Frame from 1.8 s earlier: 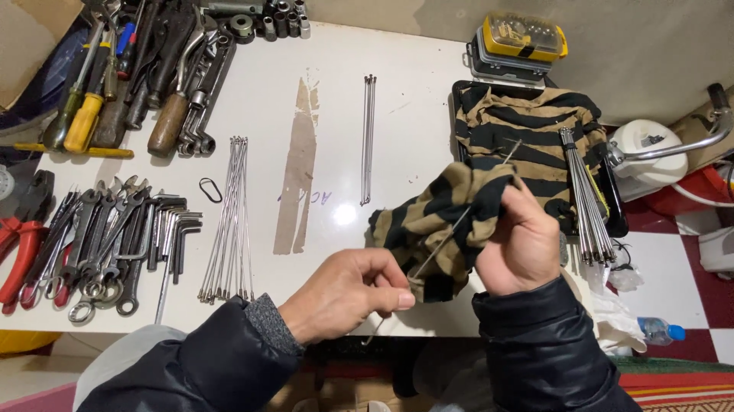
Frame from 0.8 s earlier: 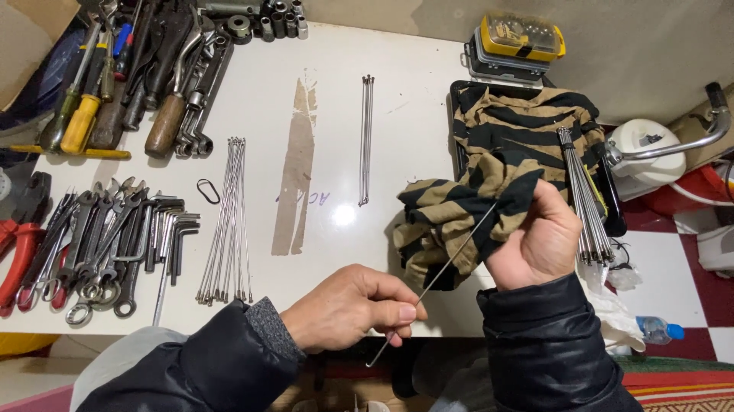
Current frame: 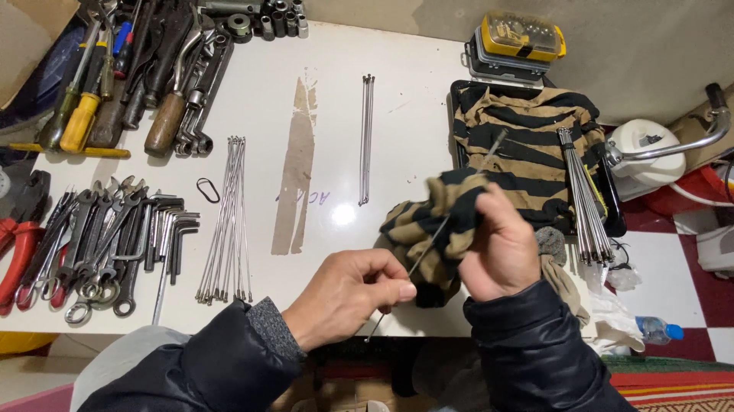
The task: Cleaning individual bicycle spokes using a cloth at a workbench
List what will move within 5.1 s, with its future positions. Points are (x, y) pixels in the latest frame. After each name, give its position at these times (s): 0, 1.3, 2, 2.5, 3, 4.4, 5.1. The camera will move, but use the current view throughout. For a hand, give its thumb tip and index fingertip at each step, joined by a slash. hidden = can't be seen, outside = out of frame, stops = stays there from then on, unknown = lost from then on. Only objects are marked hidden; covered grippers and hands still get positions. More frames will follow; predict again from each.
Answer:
metal bicycle spoke: (436, 236) (449, 270) (425, 233) (448, 271) (427, 224) (420, 214) (422, 232)
black and tan striped rag: (436, 231) (474, 217) (428, 250) (468, 217) (420, 251) (404, 256) (435, 237)
left hand: (414, 292)/(406, 294) (410, 320)/(421, 331) (405, 279)/(403, 278) (409, 319)/(421, 334) (409, 286)/(411, 291) (389, 250)/(394, 263) (406, 267)/(404, 261)
right hand: (470, 198)/(470, 199) (529, 175)/(532, 184) (440, 225)/(430, 214) (525, 174)/(517, 165) (438, 231)/(425, 225) (410, 229)/(399, 227) (452, 207)/(438, 188)

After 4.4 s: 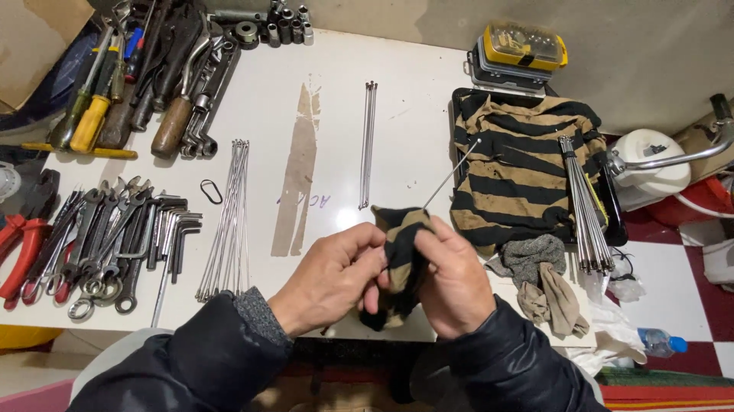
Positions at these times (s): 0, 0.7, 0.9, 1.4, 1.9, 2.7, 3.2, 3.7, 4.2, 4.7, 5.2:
metal bicycle spoke: (417, 217) (420, 235) (422, 217) (419, 262) (413, 203) (402, 204) (410, 236) (412, 234) (405, 205) (401, 220) (403, 190)
black and tan striped rag: (401, 259) (432, 241) (404, 269) (460, 220) (403, 248) (403, 246) (456, 206) (437, 214) (412, 235) (443, 209) (454, 207)
left hand: (386, 253)/(391, 266) (402, 270)/(401, 264) (398, 257)/(404, 250) (394, 293)/(402, 298) (384, 245)/(390, 239) (375, 245)/(384, 245) (384, 275)/(385, 276) (389, 269)/(392, 273) (381, 244)/(384, 238) (377, 245)/(379, 249) (368, 220)/(373, 227)
right hand: (408, 232)/(397, 230) (450, 211)/(436, 192) (421, 235)/(411, 223) (500, 172)/(498, 167) (420, 199)/(416, 206) (401, 214)/(412, 228) (480, 164)/(478, 175) (468, 171)/(474, 189) (416, 202)/(427, 218) (478, 165)/(466, 164) (486, 161)/(477, 153)

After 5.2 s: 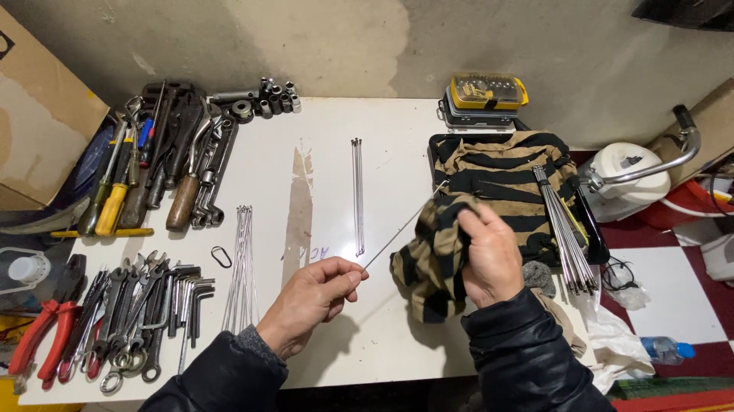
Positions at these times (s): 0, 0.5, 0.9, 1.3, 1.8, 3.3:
metal bicycle spoke: (388, 244) (402, 257) (403, 256) (403, 252) (387, 252) (355, 285)
black and tan striped rag: (434, 254) (454, 246) (442, 270) (443, 272) (430, 251) (414, 269)
left hand: (360, 275)/(366, 280) (360, 287)/(364, 294) (357, 286)/(364, 291) (353, 282)/(361, 281) (340, 272)/(350, 270) (342, 299)/(347, 303)
right hand: (455, 211)/(447, 205) (474, 215)/(481, 235) (471, 219)/(480, 235) (467, 226)/(461, 233) (450, 234)/(445, 230) (430, 238)/(418, 237)

